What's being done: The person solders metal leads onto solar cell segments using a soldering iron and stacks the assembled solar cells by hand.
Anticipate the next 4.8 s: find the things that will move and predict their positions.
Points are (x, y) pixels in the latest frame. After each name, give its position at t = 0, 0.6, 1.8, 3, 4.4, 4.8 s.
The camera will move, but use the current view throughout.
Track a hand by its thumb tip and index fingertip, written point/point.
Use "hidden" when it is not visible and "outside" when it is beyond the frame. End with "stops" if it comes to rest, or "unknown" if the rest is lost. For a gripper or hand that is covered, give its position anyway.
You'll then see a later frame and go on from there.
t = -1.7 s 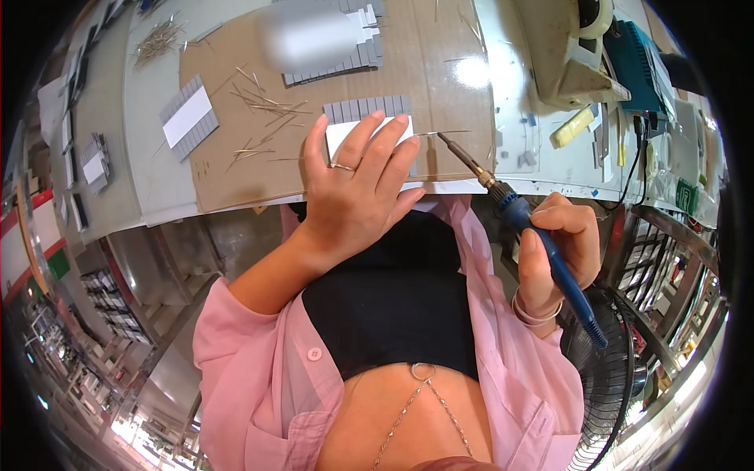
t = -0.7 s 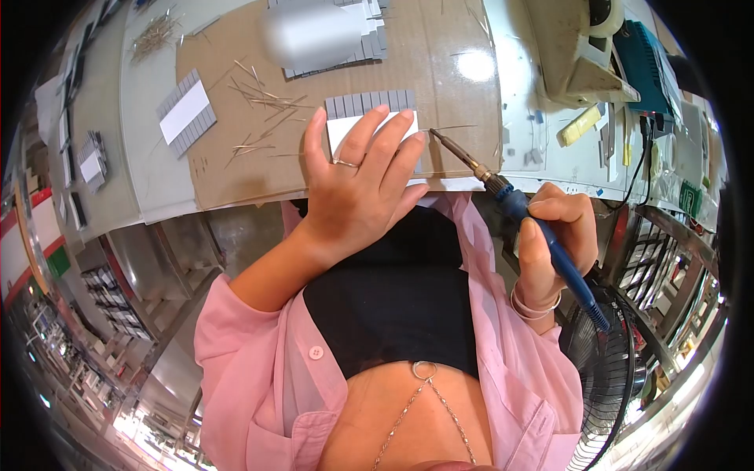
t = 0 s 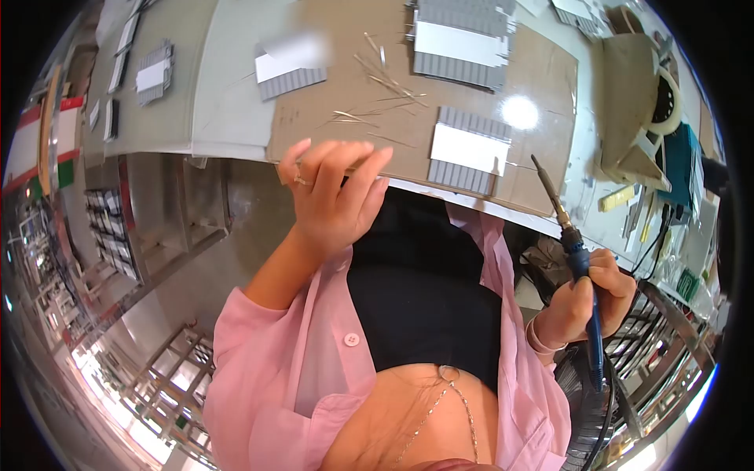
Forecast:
blue soldering iron: (576, 253) (580, 236) (620, 268) (621, 260) (680, 276) (701, 230)
solar cell with white strip: (469, 151) (469, 151) (445, 79) (438, 72) (449, 136) (464, 136)
left hand: (379, 176)/(384, 156) (420, 189)/(428, 150) (417, 62)/(438, 71) (422, 76)/(427, 60) (431, 131)/(438, 117) (445, 132)/(447, 119)
right hand: (588, 279)/(594, 277) (599, 256)/(603, 245) (632, 286)/(630, 274) (632, 272)/(631, 263) (686, 273)/(685, 269) (701, 234)/(701, 228)

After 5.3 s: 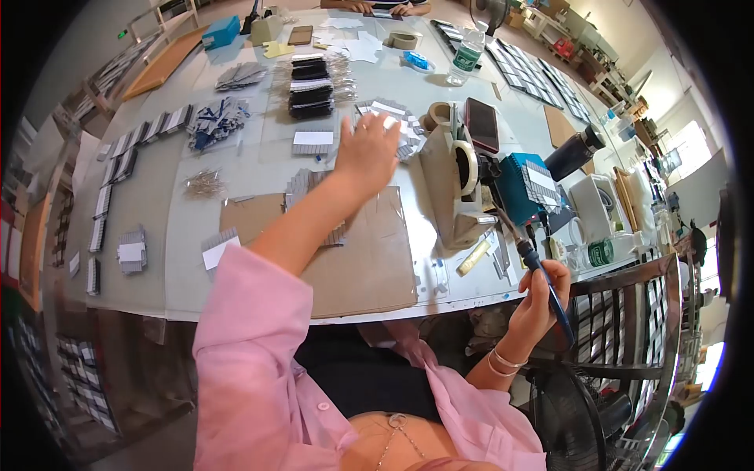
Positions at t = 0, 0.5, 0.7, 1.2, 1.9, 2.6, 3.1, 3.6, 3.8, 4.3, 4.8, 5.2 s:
blue soldering iron: (524, 236) (511, 259) (503, 253) (465, 249) (408, 246) (410, 284) (408, 281) (405, 279) (402, 280) (400, 279) (407, 279) (420, 311)
solar cell with white strip: hidden (313, 223) (313, 223) (317, 222) (332, 276) (335, 277) stops
left hand: (394, 143)/(398, 123) (414, 452)/(445, 429) (416, 440)/(438, 416) (317, 244)/(319, 209) (324, 291)/(323, 240) (351, 316)/(352, 284) (358, 322)/(361, 289) (359, 320)/(361, 284) (359, 317)/(363, 282) (362, 316)/(364, 282) stops

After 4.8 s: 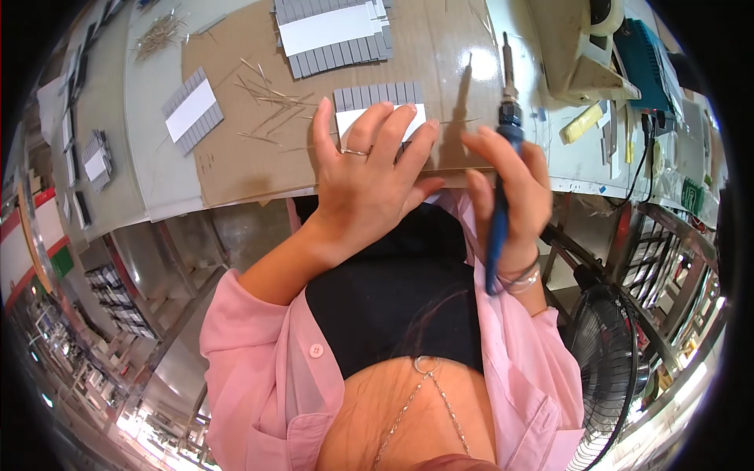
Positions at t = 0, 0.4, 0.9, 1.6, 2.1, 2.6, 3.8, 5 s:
blue soldering iron: (509, 141) (524, 206) (518, 200) (534, 181) (424, 197) (409, 194) (524, 186) (433, 201)
left hand: (423, 178)/(429, 129) (422, 177)/(426, 129) (423, 178)/(422, 130) (313, 187)/(301, 161) (322, 180)/(310, 142) (326, 180)/(313, 142) (338, 178)/(325, 139) (332, 178)/(314, 138)
right hand: (465, 164)/(481, 129) (531, 226)/(548, 210) (523, 217)/(537, 207) (567, 200)/(563, 189) (434, 214)/(456, 196) (419, 209)/(434, 192) (553, 210)/(561, 198) (445, 219)/(462, 204)

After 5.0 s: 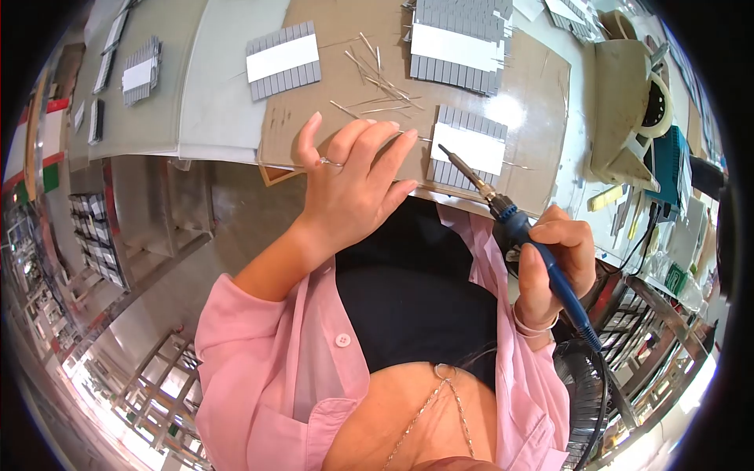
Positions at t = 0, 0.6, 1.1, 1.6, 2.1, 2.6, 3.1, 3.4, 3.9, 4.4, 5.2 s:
blue soldering iron: (516, 227) (500, 218) (503, 217) (596, 239) (609, 249) (618, 248) (618, 215) (619, 217) (614, 193) (572, 155) (551, 193)
solar cell with white strip: (468, 151) (468, 151) (468, 151) (468, 151) (467, 155) (460, 173) outside outside outside outside hidden
solar cell with white strip: hidden hidden hidden (458, 51) (458, 51) (458, 51) (458, 51) (458, 51) (458, 51) (465, 52) (467, 143)
thin metal lead: (518, 166) (518, 166) (518, 166) (518, 166) (518, 166) (519, 230) hidden hidden hidden hidden hidden
left hand: (408, 179)/(408, 137) (409, 178)/(410, 137) (393, 182)/(388, 154) (417, 180)/(421, 140) (454, 223)/(481, 193) (456, 187)/(460, 189) outside outside (452, 82)/(495, 33) (446, 83)/(488, 31) (450, 193)/(492, 145)
right hand: (521, 244)/(538, 236) (501, 227)/(517, 219) (507, 235)/(519, 226) (612, 258)/(614, 252) (625, 275)/(623, 263) (631, 272)/(630, 261) (635, 234)/(629, 228) (636, 233)/(628, 224) (597, 194)/(602, 177) (557, 175)/(558, 156) (524, 193)/(534, 184)

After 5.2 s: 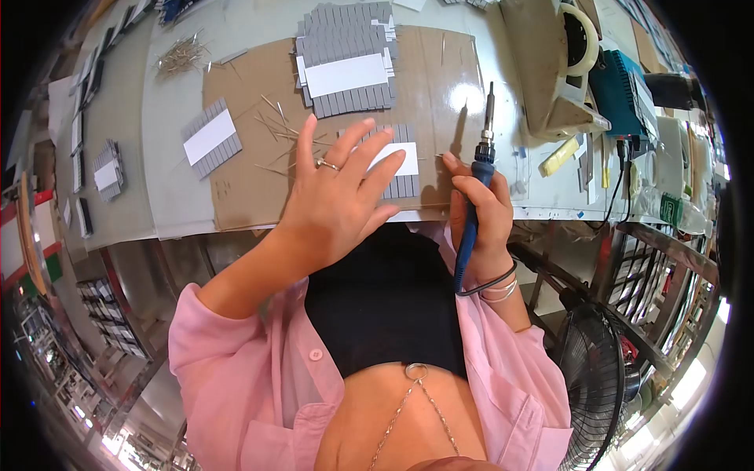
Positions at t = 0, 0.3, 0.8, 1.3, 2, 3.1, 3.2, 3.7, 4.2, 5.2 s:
blue soldering iron: (481, 177) (493, 178) (488, 175) (483, 169) (523, 205) (503, 222) (502, 223) (494, 221) (505, 219) (470, 213)
left hand: (381, 211)/(400, 154) (391, 219)/(405, 163) (405, 213)/(411, 163) (410, 209)/(416, 163) (411, 210)/(418, 165) (410, 206)/(409, 160) (412, 206)/(408, 161) unknown
right hand: (456, 186)/(456, 176) (465, 186)/(466, 175) (464, 182)/(466, 171) (458, 176)/(460, 169) (522, 218)/(529, 189) (506, 235)/(519, 223) (505, 236)/(518, 225) (497, 234)/(506, 222) (514, 225)/(521, 214) (493, 219)/(499, 208)

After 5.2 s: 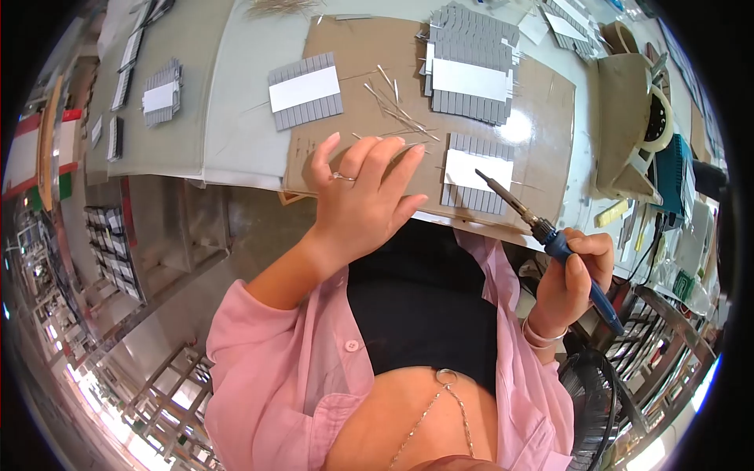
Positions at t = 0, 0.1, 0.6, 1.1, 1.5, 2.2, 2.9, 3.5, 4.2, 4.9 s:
blue soldering iron: (556, 245) (554, 248) (518, 247) (506, 242) (509, 244) (507, 237) (600, 235) (613, 234) (624, 231) (589, 200)
solar cell with white strip: (478, 173) (478, 173) (478, 173) (478, 173) (478, 173) (478, 173) (478, 173) (470, 186) (527, 0) outside
thin metal lead: hidden (416, 144) (432, 165) (431, 165) (433, 166) (421, 168) (421, 168) (421, 168) hidden hidden
left hand: (417, 192)/(416, 153) (419, 193)/(419, 154) (421, 208)/(424, 167) (420, 205)/(423, 165) (422, 204)/(425, 168) (410, 205)/(418, 174) (440, 215)/(452, 182) (453, 230)/(473, 204) outside (414, 22)/(426, 7)
right hand: (577, 256)/(577, 247) (572, 262)/(573, 250) (523, 260)/(536, 248) (506, 255)/(518, 243) (510, 259)/(522, 247) (512, 248)/(521, 237) (620, 261)/(612, 232) (587, 230)/(599, 224) (604, 236)/(610, 228) (574, 213)/(572, 196)

